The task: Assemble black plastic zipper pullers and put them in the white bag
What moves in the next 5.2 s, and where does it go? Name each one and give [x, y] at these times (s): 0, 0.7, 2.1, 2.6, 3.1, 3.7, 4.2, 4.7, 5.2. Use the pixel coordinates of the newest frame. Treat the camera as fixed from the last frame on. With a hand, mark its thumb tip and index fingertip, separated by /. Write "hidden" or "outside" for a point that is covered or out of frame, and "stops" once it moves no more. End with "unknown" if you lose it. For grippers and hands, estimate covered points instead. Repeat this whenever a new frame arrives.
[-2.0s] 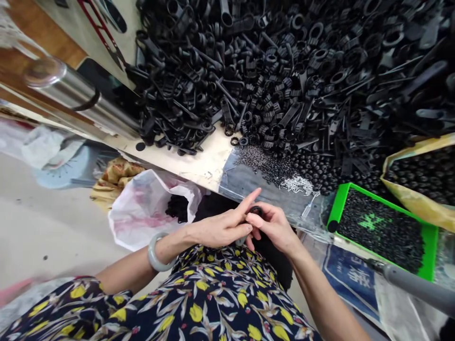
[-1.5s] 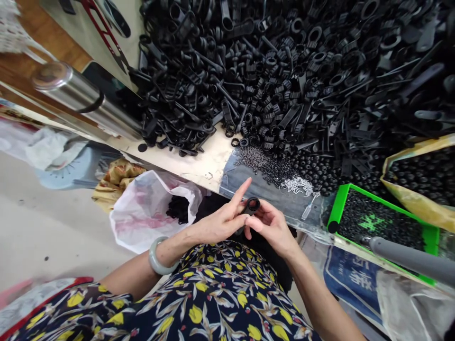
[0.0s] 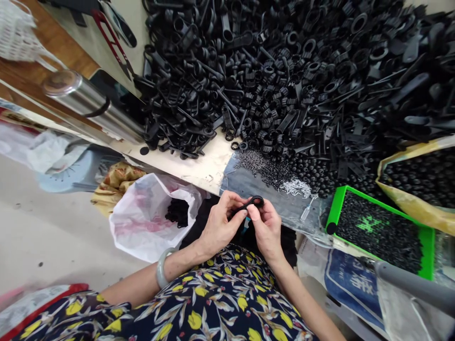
black plastic zipper puller: [247, 205] [246, 207] [252, 205] [247, 209] [245, 220] [249, 208] [253, 211] [258, 214] [261, 217]
left hand: [247, 211]/[242, 203] [241, 215]/[236, 206] [250, 213]/[251, 218] [246, 231]/[235, 182] [255, 236]/[258, 212] [251, 221]/[249, 184] unknown
right hand: [251, 205]/[249, 202] [246, 210]/[241, 196] [255, 204]/[248, 201] [248, 213]/[239, 211] [244, 226]/[242, 229] [254, 211]/[245, 196] unknown

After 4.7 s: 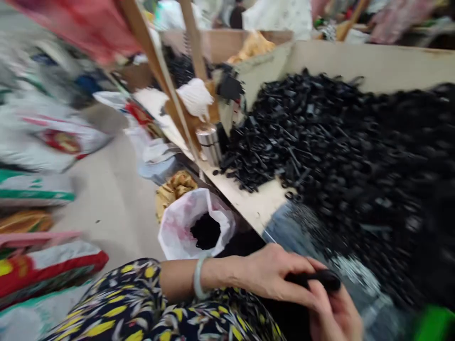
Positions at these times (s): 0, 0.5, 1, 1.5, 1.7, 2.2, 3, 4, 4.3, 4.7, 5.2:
black plastic zipper puller: [313, 279] [306, 283] [298, 279] [297, 278] [295, 278] [285, 247] [280, 252] [282, 242] [288, 249] [313, 256] [312, 263]
left hand: [327, 318]/[328, 299] [316, 308]/[324, 304] [317, 299]/[317, 297] [313, 296]/[316, 289] [309, 298]/[313, 286] [302, 261]/[304, 259] [300, 268]/[298, 260] [299, 253]/[301, 257] [307, 268]/[314, 264] [311, 275]/[309, 262] [308, 281]/[309, 280]
right hand: [310, 286]/[307, 263] [316, 294]/[311, 272] [307, 289]/[306, 268] [300, 287]/[300, 271] [301, 282]/[299, 267] [322, 284]/[324, 258] [284, 268]/[280, 279] [289, 262]/[283, 249] [290, 266]/[281, 255] [310, 261]/[300, 248] [311, 267]/[301, 248]

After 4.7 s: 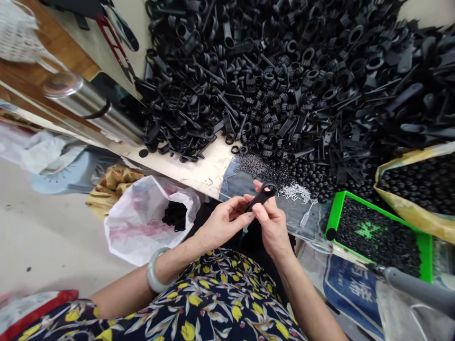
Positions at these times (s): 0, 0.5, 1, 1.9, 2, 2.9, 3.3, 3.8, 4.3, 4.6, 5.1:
black plastic zipper puller: [261, 197] [260, 203] [252, 196] [257, 199] [261, 201] [262, 201] [259, 200] [260, 202] [261, 203] [262, 202] [264, 202]
left hand: [256, 216]/[256, 205] [254, 222]/[256, 220] [251, 210]/[254, 208] [250, 201]/[260, 199] [261, 198]/[271, 197] [309, 182]/[307, 182] [271, 200]/[272, 193] [271, 206]/[276, 201] [271, 205]/[277, 199] [272, 205]/[273, 204] [272, 204]/[271, 202]
right hand: [254, 205]/[247, 197] [253, 210]/[245, 198] [245, 201]/[239, 192] [281, 218]/[276, 206] [300, 217]/[296, 210] [301, 198]/[300, 204] [297, 198]/[297, 201] [298, 197]/[298, 202] [297, 198]/[297, 203] [299, 200]/[299, 204] [279, 203]/[278, 203]

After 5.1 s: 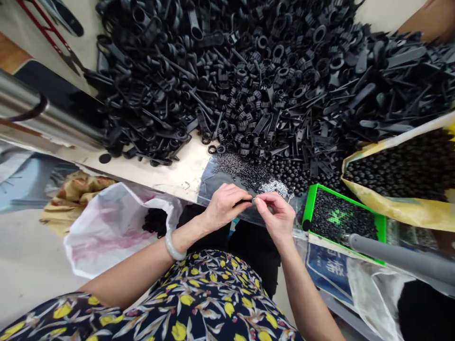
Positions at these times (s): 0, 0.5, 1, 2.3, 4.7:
gray electric screwdriver: [404, 260] [404, 260] [404, 260] [317, 215] [364, 266]
left hand: [251, 203]/[250, 201] [251, 202]/[251, 202] [253, 203]/[249, 204] [253, 203]/[250, 204] [187, 162]/[176, 144]
right hand: [257, 201]/[257, 201] [255, 203]/[250, 202] [369, 288]/[379, 284] [282, 195]/[290, 196] [244, 231]/[240, 222]

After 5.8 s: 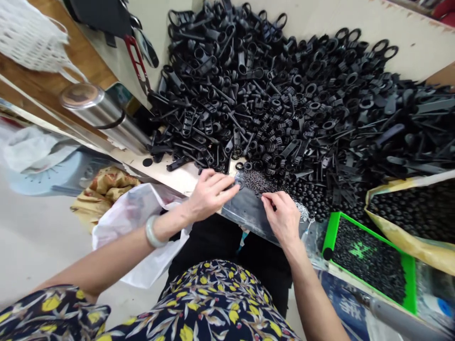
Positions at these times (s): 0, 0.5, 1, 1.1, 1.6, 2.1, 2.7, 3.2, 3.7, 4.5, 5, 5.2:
black plastic zipper puller: [229, 187] [230, 198] [234, 198] [233, 198] [235, 197] [230, 197] [220, 204] [223, 199] [222, 199] [230, 197] stops
tiny metal spring: hidden hidden hidden hidden hidden hidden hidden hidden [281, 214] [265, 223] [260, 224] [260, 223]
left hand: [231, 189]/[240, 188] [229, 203]/[234, 194] [236, 204]/[239, 192] [239, 205]/[242, 194] [234, 191]/[234, 194] [223, 197]/[229, 191] [258, 208]/[255, 205] [253, 207]/[254, 208] [251, 207]/[254, 209] [266, 224]/[264, 228] stops
right hand: [264, 197]/[262, 197] [260, 197]/[261, 198] [263, 207]/[262, 207] [265, 208]/[263, 206] [262, 209]/[259, 204] [260, 208]/[258, 205] [271, 214]/[267, 210] [261, 199]/[260, 200] [283, 215]/[280, 215] [270, 224]/[266, 225] [264, 225]/[261, 226] [264, 225]/[260, 224]

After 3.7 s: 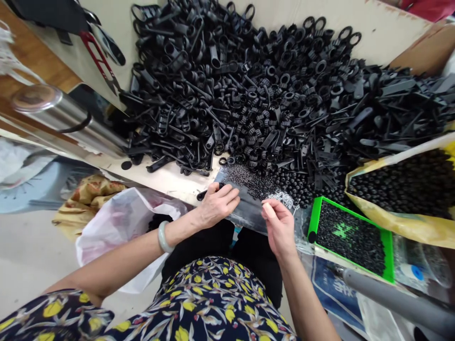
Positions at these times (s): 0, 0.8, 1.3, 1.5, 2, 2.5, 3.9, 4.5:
black plastic zipper puller: [205, 194] [211, 192] [211, 192] [211, 192] [211, 192] [211, 192] [210, 191] [227, 200]
tiny metal spring: [263, 203] [247, 213] [243, 214] [243, 213] [244, 211] [244, 211] [240, 206] [239, 205]
left hand: [236, 200]/[239, 201] [247, 214]/[247, 218] [247, 216]/[243, 223] [246, 215]/[244, 220] [245, 214]/[243, 219] [245, 213]/[244, 220] [210, 192]/[213, 186] [233, 202]/[232, 199]
right hand: [265, 204]/[263, 204] [252, 213]/[249, 215] [248, 215]/[244, 217] [248, 216]/[244, 215] [248, 219]/[245, 211] [247, 217]/[244, 210] [244, 214]/[240, 208] [242, 212]/[239, 206]

